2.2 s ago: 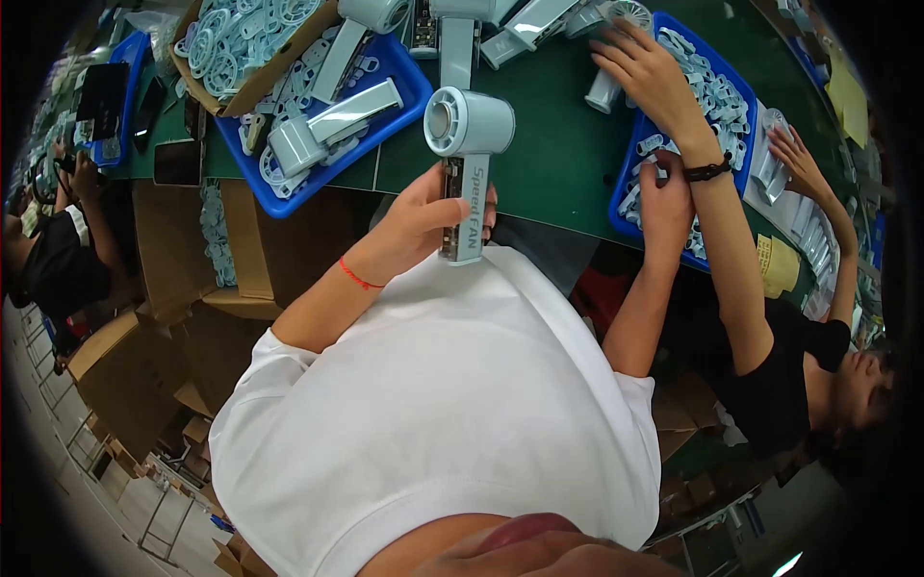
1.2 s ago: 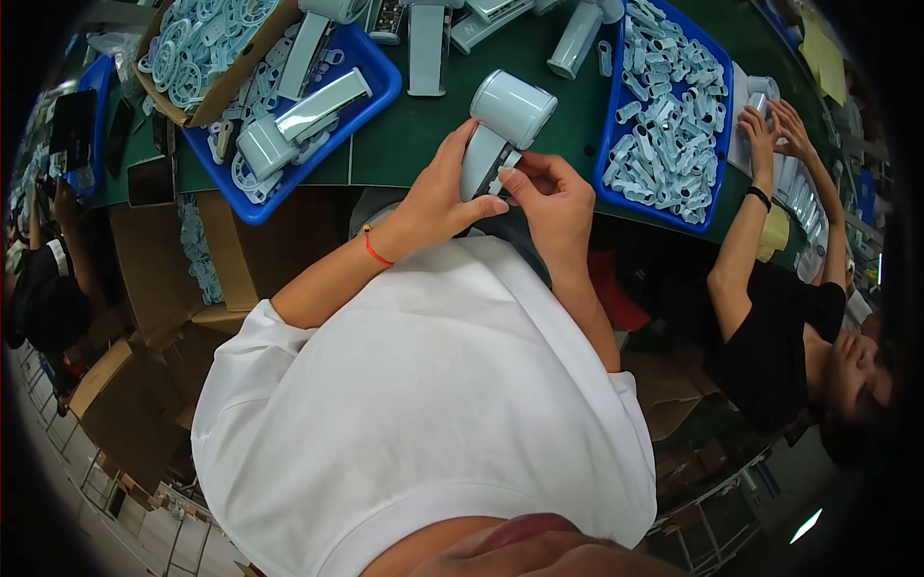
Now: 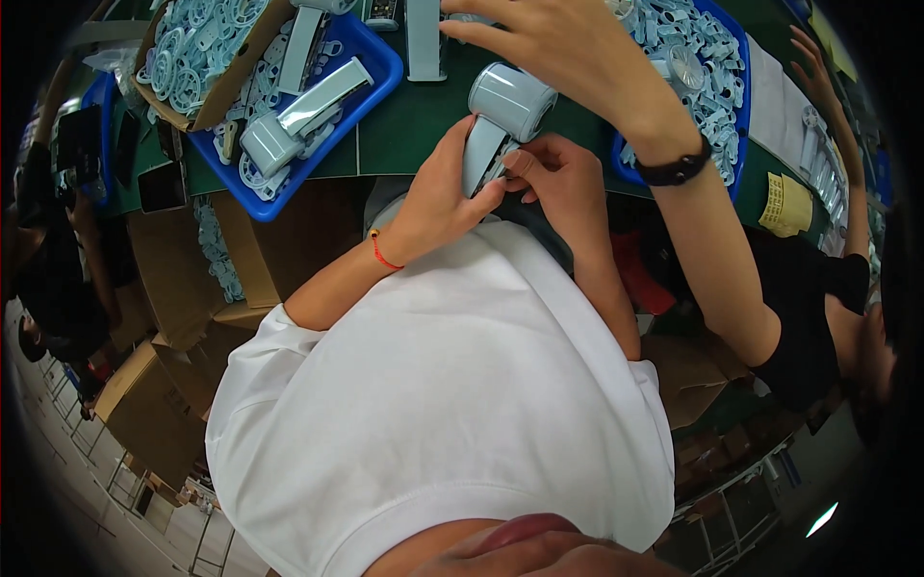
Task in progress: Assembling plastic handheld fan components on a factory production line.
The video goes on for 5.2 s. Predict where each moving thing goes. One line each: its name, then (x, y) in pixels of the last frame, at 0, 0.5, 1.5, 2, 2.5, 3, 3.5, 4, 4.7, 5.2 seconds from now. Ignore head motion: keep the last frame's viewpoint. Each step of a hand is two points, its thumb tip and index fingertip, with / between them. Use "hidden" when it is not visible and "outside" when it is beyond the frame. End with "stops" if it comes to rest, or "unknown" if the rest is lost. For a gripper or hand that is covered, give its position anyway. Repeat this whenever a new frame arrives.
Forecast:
light blue handheld fan: (500, 127) (481, 140) (413, 155) (440, 154) (438, 152) (391, 131) hidden outside hidden hidden
left hand: (497, 184)/(476, 116) (482, 200)/(470, 138) (453, 184)/(460, 148) (451, 171)/(456, 131) (454, 171)/(459, 128) (451, 175)/(442, 137) outside outside outside outside
right hand: (502, 154)/(513, 162) (473, 167)/(460, 139) (464, 169)/(455, 110) (476, 168)/(480, 127) (476, 172)/(479, 127) (418, 214)/(442, 129) (570, 176)/(570, 154) (550, 195)/(543, 181) (632, 164)/(631, 156) (627, 154)/(639, 138)

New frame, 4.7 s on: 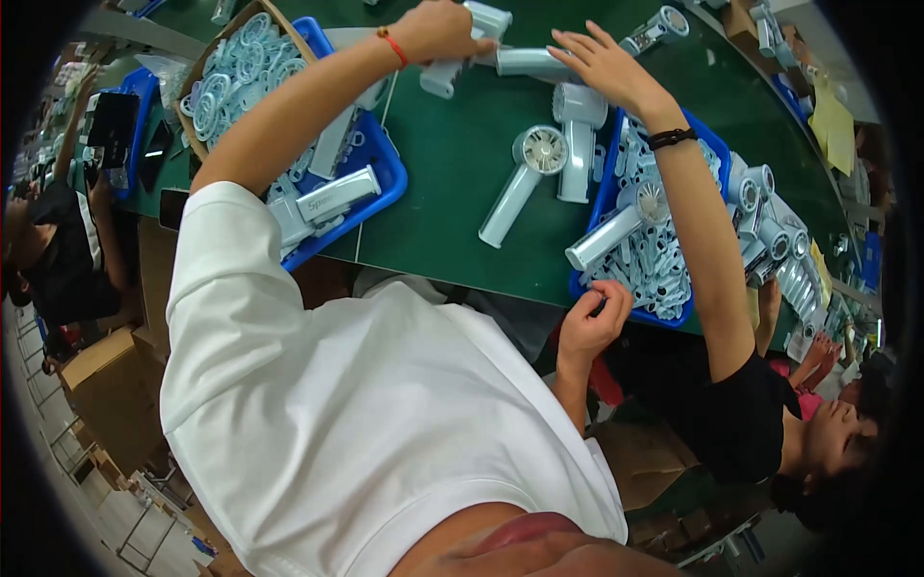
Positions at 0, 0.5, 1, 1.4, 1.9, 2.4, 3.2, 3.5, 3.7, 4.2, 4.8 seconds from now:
light blue handheld fan: (462, 46) (459, 77) stops
light blue handheld fan: outside outside (402, 102) stops
light blue handheld fan: outside outside outside outside hidden hidden (470, 300) (477, 301) (479, 294) (489, 293) (493, 290)
small light blue button cover: hidden hidden (607, 268) (540, 300) (478, 264) (511, 263) (487, 273) stops
left hand: (481, 42)/(440, 41) outside outside outside (487, 19)/outside (466, 55)/(452, 44) (476, 295)/(466, 215) (484, 307)/(472, 224) (486, 305)/(474, 225) (479, 293)/(471, 220) (480, 296)/(473, 229)
right hand: (589, 284)/(588, 277) (589, 271)/(602, 258) (601, 273)/(616, 254) (531, 304)/(551, 274) (471, 269)/(475, 247) (507, 270)/(513, 250) (485, 275)/(498, 254) (485, 276)/(497, 259) (486, 274)/(497, 260) (487, 266)/(495, 262) (487, 270)/(494, 275)

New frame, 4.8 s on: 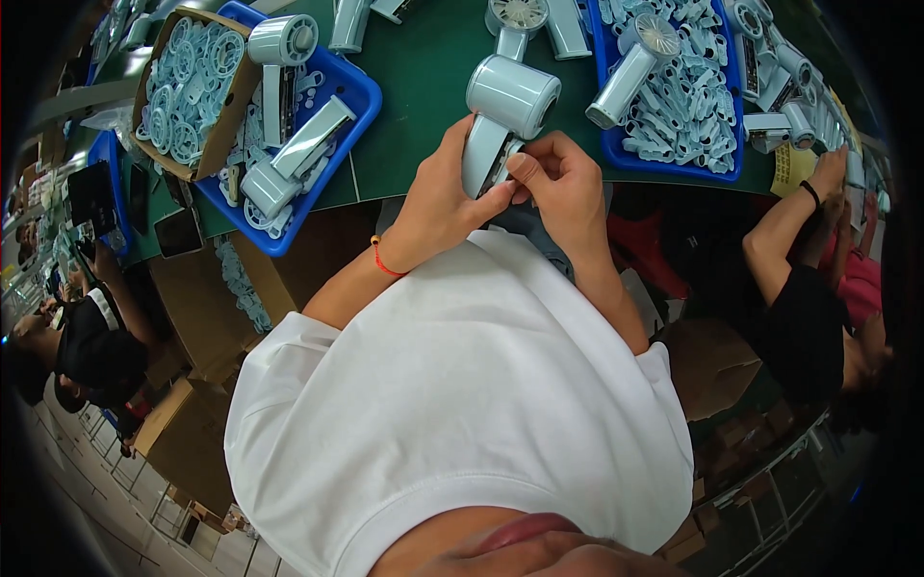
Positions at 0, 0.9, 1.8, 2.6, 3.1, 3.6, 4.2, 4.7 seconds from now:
light blue handheld fan: (502, 121) (555, 213) (458, 163) (463, 164) (463, 165) (457, 125) (422, 124) (468, 118)
left hand: (510, 189)/(478, 119) (442, 190)/(424, 141) (463, 195)/(463, 153) (470, 189)/(467, 147) (469, 185)/(467, 149) (463, 183)/(414, 119) (432, 173)/(428, 112) (484, 183)/(445, 113)
right hand: (507, 155)/(518, 162) (473, 179)/(486, 155) (494, 193)/(491, 143) (490, 185)/(487, 144) (491, 180)/(488, 143) (484, 186)/(496, 120) outside outside

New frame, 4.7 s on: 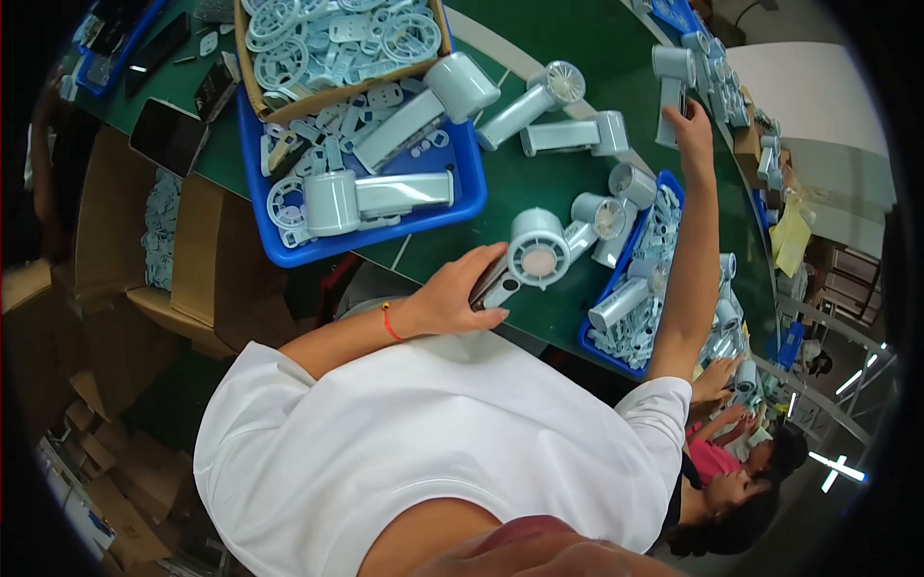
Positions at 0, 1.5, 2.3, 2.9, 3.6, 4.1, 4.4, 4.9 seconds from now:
light blue handheld fan: (521, 261) (527, 279) (527, 324) (489, 290) (497, 278) (494, 281) (497, 275) (606, 102)
light blue handheld fan: (671, 92) (554, 187) stops
left hand: (501, 314)/(505, 243) (488, 326)/(514, 261) (429, 281)/(437, 282) (472, 302)/(506, 284) (491, 296)/(517, 276) (482, 299)/(514, 279) (480, 297)/(513, 274) (585, 160)/(590, 105)
right hand: (661, 113)/(671, 105) (509, 309)/(506, 284) (484, 275)/(492, 265) (492, 316)/(521, 286) (508, 304)/(526, 283) (501, 299)/(524, 284) (504, 307)/(525, 280) (536, 326)/(561, 305)

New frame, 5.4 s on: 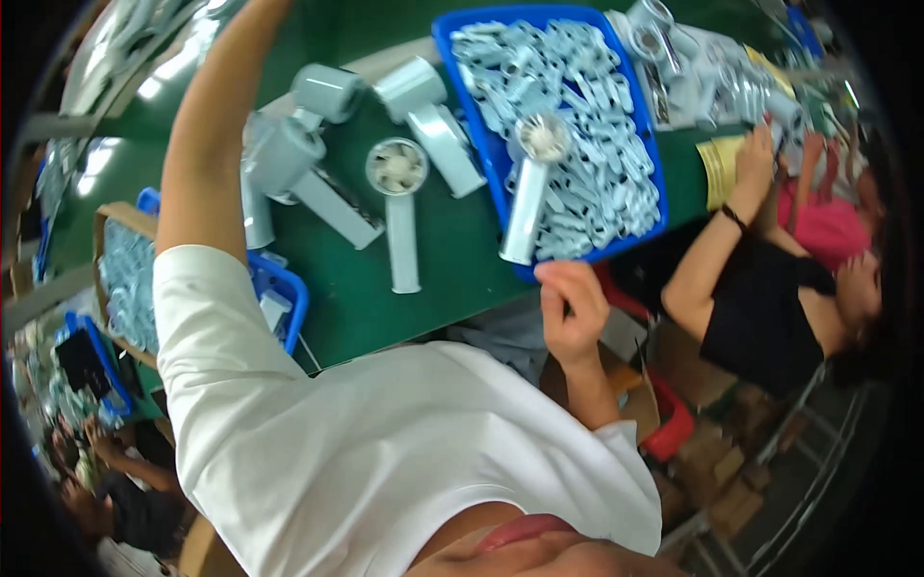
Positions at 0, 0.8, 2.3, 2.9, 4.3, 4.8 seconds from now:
light blue handheld fan: (241, 140) (240, 341) (421, 273) (423, 278) (351, 308) (379, 299)
left hand: outside (284, 393)/(256, 299) (445, 338)/(383, 282) (435, 342)/(388, 289) (402, 366)/(412, 360) (395, 328)/(381, 306)
right hand: (548, 281)/(543, 274) (619, 175)/(616, 149) (433, 321)/(439, 300) (424, 323)/(435, 311) (385, 316)/(358, 302) (416, 320)/(394, 294)

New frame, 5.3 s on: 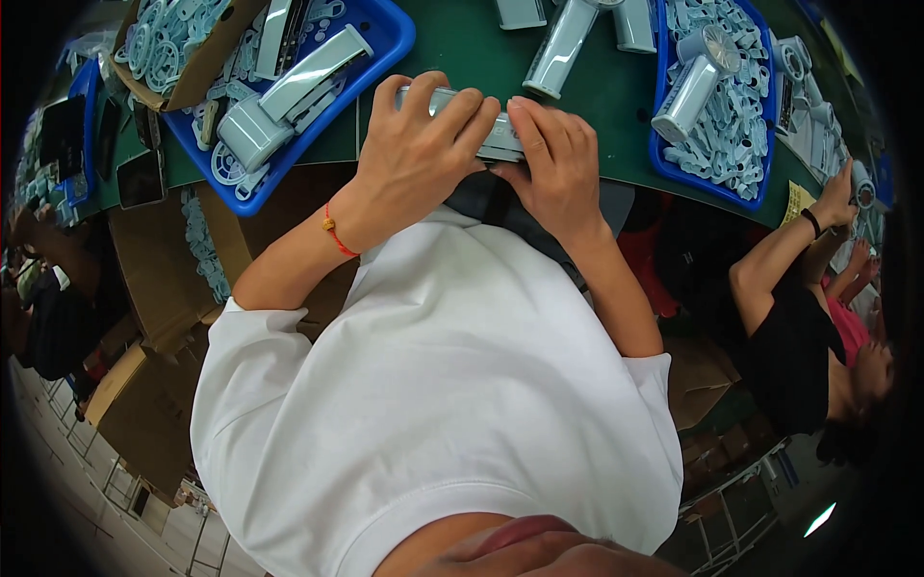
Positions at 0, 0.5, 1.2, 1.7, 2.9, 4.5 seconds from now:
light blue handheld fan: (468, 121) (473, 123) (471, 123) (475, 122) outside hidden
left hand: (474, 148)/(491, 112) (480, 154)/(493, 111) (481, 151)/(492, 105) (485, 152)/(493, 110) (494, 14)/outside unknown
right hand: (506, 157)/(508, 112) (505, 160)/(509, 111) (505, 154)/(507, 107) (502, 155)/(509, 109) (552, 171)/(585, 103) (714, 121)/(720, 97)

